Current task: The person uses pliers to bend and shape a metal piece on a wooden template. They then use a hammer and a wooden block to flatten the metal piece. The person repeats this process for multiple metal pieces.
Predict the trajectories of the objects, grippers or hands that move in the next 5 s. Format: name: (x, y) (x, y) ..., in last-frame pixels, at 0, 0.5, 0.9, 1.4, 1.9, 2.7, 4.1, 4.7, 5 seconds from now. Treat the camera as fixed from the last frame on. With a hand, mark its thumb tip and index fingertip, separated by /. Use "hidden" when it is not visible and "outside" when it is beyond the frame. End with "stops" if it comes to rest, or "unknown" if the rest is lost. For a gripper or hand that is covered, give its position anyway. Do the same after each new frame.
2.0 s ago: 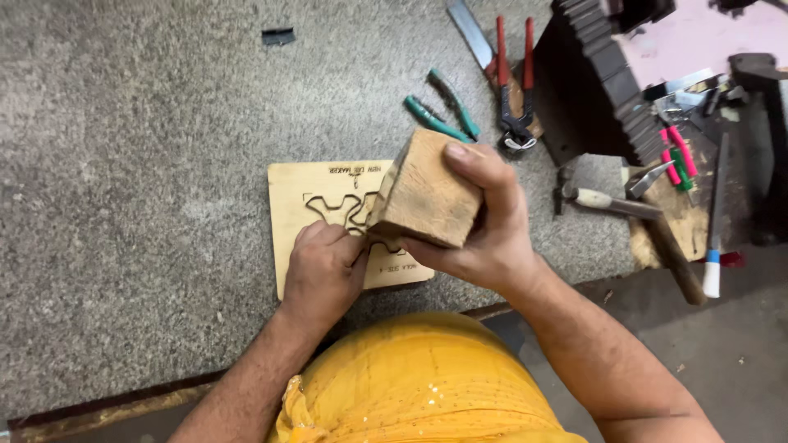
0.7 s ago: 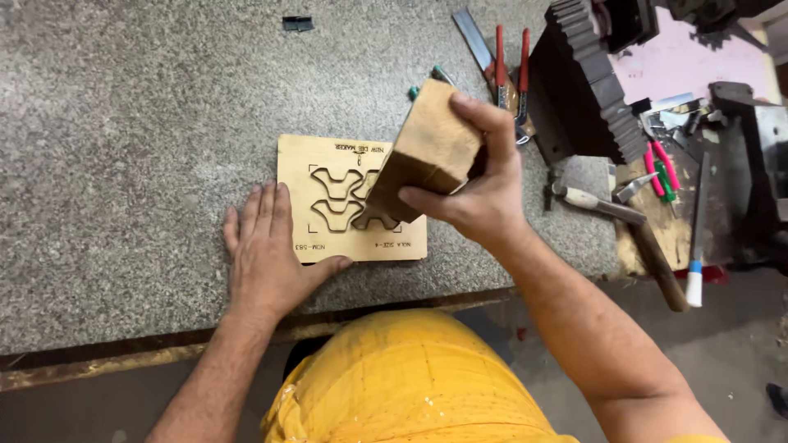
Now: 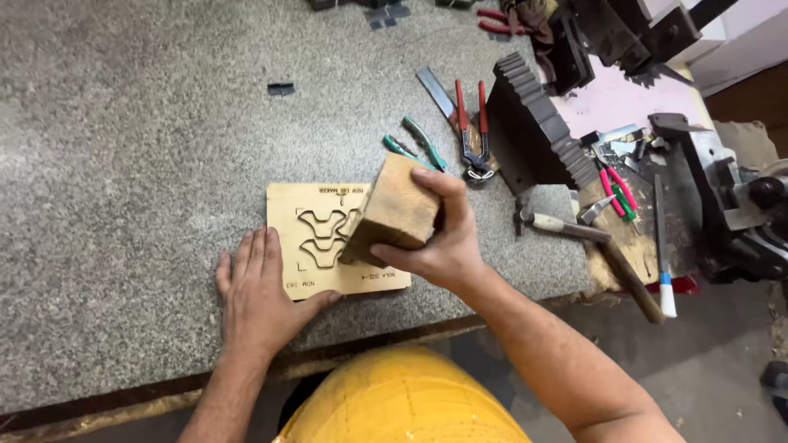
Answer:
wooden block with red-brown side: (392, 212) (387, 207) (555, 160) (575, 126) (483, 159) (417, 218) (517, 238) stops
wooden die template with metal blades: (339, 240) (339, 240) (339, 240) (339, 240) (339, 240) (339, 240) (339, 240) (358, 223) (357, 228)
teal-handled pliers: (419, 148) (419, 148) (419, 148) (419, 148) (419, 148) (419, 148) (415, 143) (462, 175) (428, 172)
left hand: (338, 299)/(267, 227) (340, 287)/(271, 224) (339, 287)/(274, 219) (341, 290)/(277, 222) (338, 285)/(273, 218) (346, 299)/(280, 232) (355, 302)/(292, 216) (367, 290)/(339, 190) (367, 285)/(340, 190)
right hand: (379, 252)/(424, 173) (377, 240)/(420, 170) (406, 236)/(469, 167) (434, 230)/(526, 158) (431, 227)/(515, 163) (396, 257)/(467, 208) (419, 168)/(422, 137) (489, 207)/(486, 183) (463, 224)/(461, 205)

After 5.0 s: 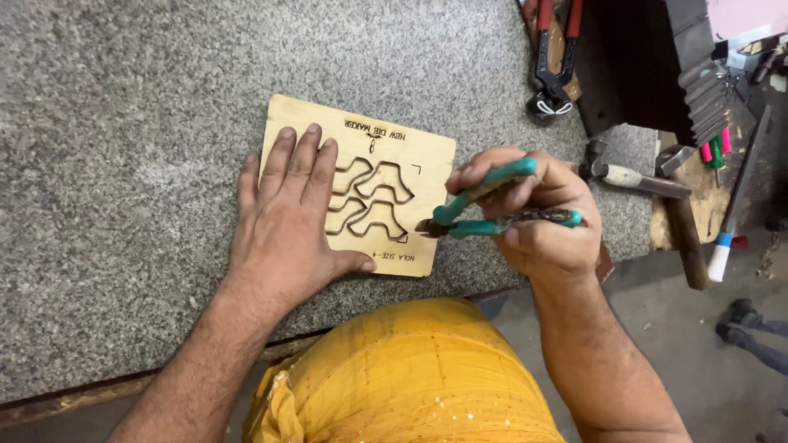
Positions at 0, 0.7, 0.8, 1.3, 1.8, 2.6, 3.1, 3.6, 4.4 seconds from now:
wooden die template with metal blades: (355, 192) (360, 189) (360, 189) (360, 189) (360, 189) (360, 189) (370, 184) (372, 177) (354, 166)
teal-handled pliers: (486, 207) (440, 188) (445, 186) (467, 179) (447, 208) (456, 203) (435, 194) (369, 206) (336, 191)
left hand: (369, 272)/(328, 137) (369, 268)/(332, 135) (369, 267)/(333, 135) (370, 270)/(331, 137) (369, 272)/(332, 137) (371, 272)/(337, 139) (325, 218)/(369, 74) (368, 302)/(287, 184) (367, 282)/(300, 184)
right hand: (514, 231)/(518, 208) (462, 197)/(485, 207) (467, 202)/(492, 208) (499, 211)/(495, 189) (464, 222)/(482, 225) (468, 207)/(494, 210) (474, 215)/(478, 173) (422, 236)/(425, 178) (395, 208)/(380, 171)

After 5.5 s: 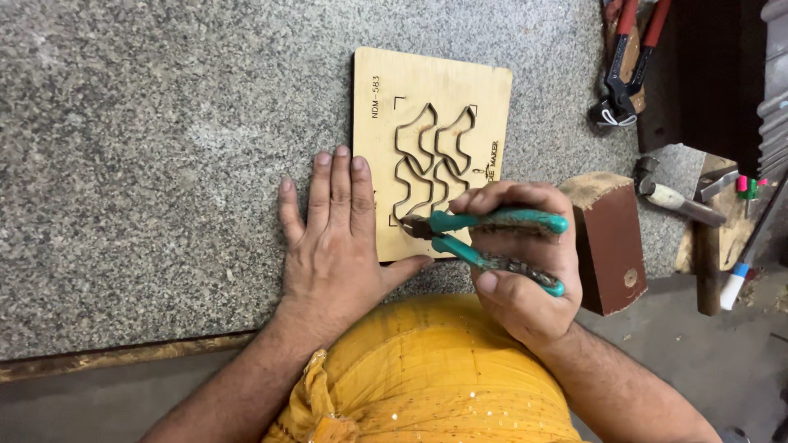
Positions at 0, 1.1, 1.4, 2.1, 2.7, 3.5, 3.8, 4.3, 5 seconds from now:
wooden die template with metal blades: (431, 158) (431, 158) (438, 160) (444, 146) (441, 159) stops
teal-handled pliers: (478, 239) (520, 197) (537, 182) (524, 179) (509, 195) (538, 185) (506, 175) (504, 186) (508, 188)
left hand: (426, 266)/(353, 162) (425, 263)/(357, 161) (427, 274)/(359, 163) (413, 245)/(393, 181) (413, 253)/(373, 129) (413, 251)/(377, 129) (413, 251)/(376, 129) (414, 252)/(378, 128) (415, 252)/(380, 121)
right hand: (493, 283)/(518, 199) (555, 235)/(598, 132) (574, 210)/(618, 116) (544, 214)/(597, 125) (528, 216)/(553, 204) (566, 189)/(615, 176) (536, 194)/(570, 169) (514, 196)/(540, 151) (515, 199)/(518, 160)

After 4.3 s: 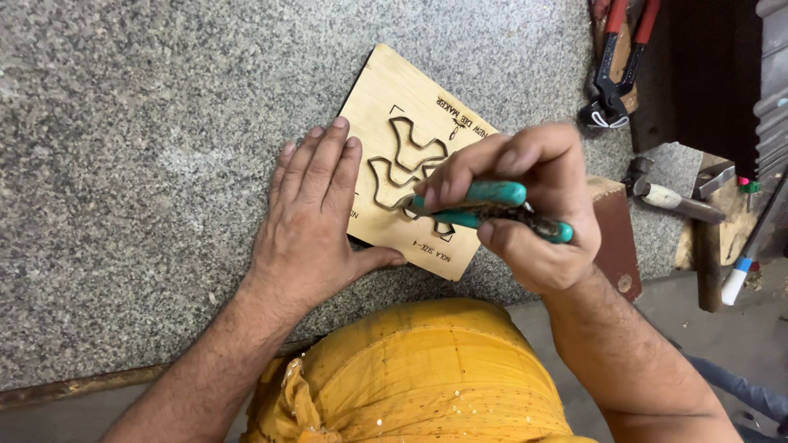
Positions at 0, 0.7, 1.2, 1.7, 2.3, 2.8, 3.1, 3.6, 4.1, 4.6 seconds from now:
wooden die template with metal blades: (420, 167) (420, 167) (420, 188) (421, 191) (427, 189) stops
teal-handled pliers: (474, 209) (480, 210) (528, 283) (510, 262) (446, 195) (449, 185) (456, 182) (512, 168) (470, 174) (508, 180)
left hand: (396, 263)/(351, 141) (397, 265)/(352, 133) (350, 248)/(411, 106) (372, 260)/(379, 90) (364, 257)/(378, 89) (365, 252)/(373, 90) (364, 256)/(373, 92) (370, 256)/(376, 90) (375, 254)/(381, 89) (388, 261)/(359, 100)
right hand: (486, 218)/(509, 174) (488, 219)/(486, 185) (542, 301)/(573, 270) (519, 282)/(537, 272) (472, 215)/(506, 145) (484, 201)/(502, 154) (490, 192)/(521, 162) (555, 175)/(627, 103) (500, 190)/(528, 107) (541, 202)/(572, 115)

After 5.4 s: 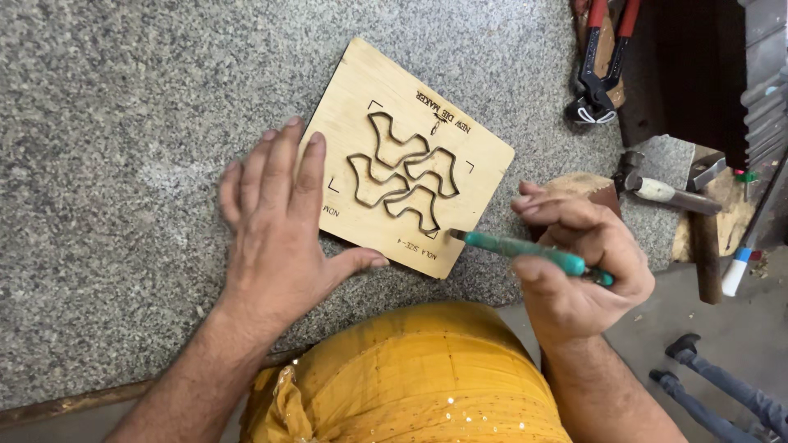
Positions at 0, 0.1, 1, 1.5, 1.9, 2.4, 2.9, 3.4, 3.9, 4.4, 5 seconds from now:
wooden die template with metal blades: (408, 166) (405, 166) (379, 150) (339, 163) (327, 171) (332, 165) stops
teal-handled pliers: (523, 251) (512, 237) (548, 199) (501, 167) (473, 143) (414, 114) (405, 110) (417, 120) (415, 145) (431, 145) (437, 120)
left hand: (377, 269)/(307, 141) (379, 268)/(311, 140) (389, 299)/(386, 260) (385, 248)/(330, 132) (371, 235)/(321, 126) (363, 222)/(319, 133) (367, 222)/(324, 134) (375, 218)/(329, 125) (372, 229)/(333, 130) (402, 241)/(330, 110) (399, 230)/(322, 114)
right hand: (525, 259)/(551, 256) (532, 236)/(553, 248) (589, 235)/(620, 171) (521, 196)/(571, 138) (486, 144)/(509, 152) (454, 155)/(459, 66) (444, 157)/(406, 62) (435, 164)/(401, 73) (423, 175)/(394, 65) (443, 179)/(415, 75) (467, 162)/(455, 34)

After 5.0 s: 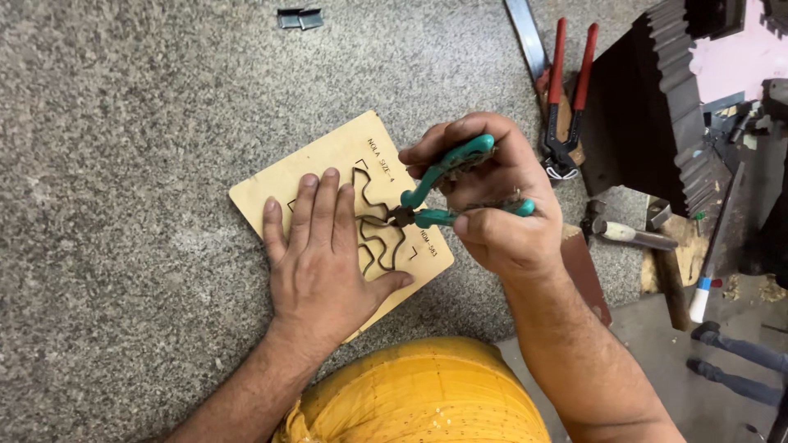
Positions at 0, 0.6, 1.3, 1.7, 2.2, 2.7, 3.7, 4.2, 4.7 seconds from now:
teal-handled pliers: (449, 197) (420, 180) (424, 187) (509, 180) (483, 191) (457, 177) (486, 164) (493, 222) (479, 195)
left hand: (410, 281)/(342, 187) (410, 271)/(345, 181) (414, 277)/(347, 187) (413, 280)/(346, 189) (409, 288)/(359, 184) (399, 293)/(371, 181) (401, 290)/(371, 177) (401, 295)/(371, 180) (416, 282)/(359, 179)
right hand: (474, 227)/(461, 138) (432, 220)/(415, 151) (432, 201)/(421, 151) (544, 197)/(546, 117) (499, 201)/(494, 142) (482, 197)/(472, 98) (511, 176)/(510, 79) (483, 213)/(519, 209) (500, 220)/(507, 173)

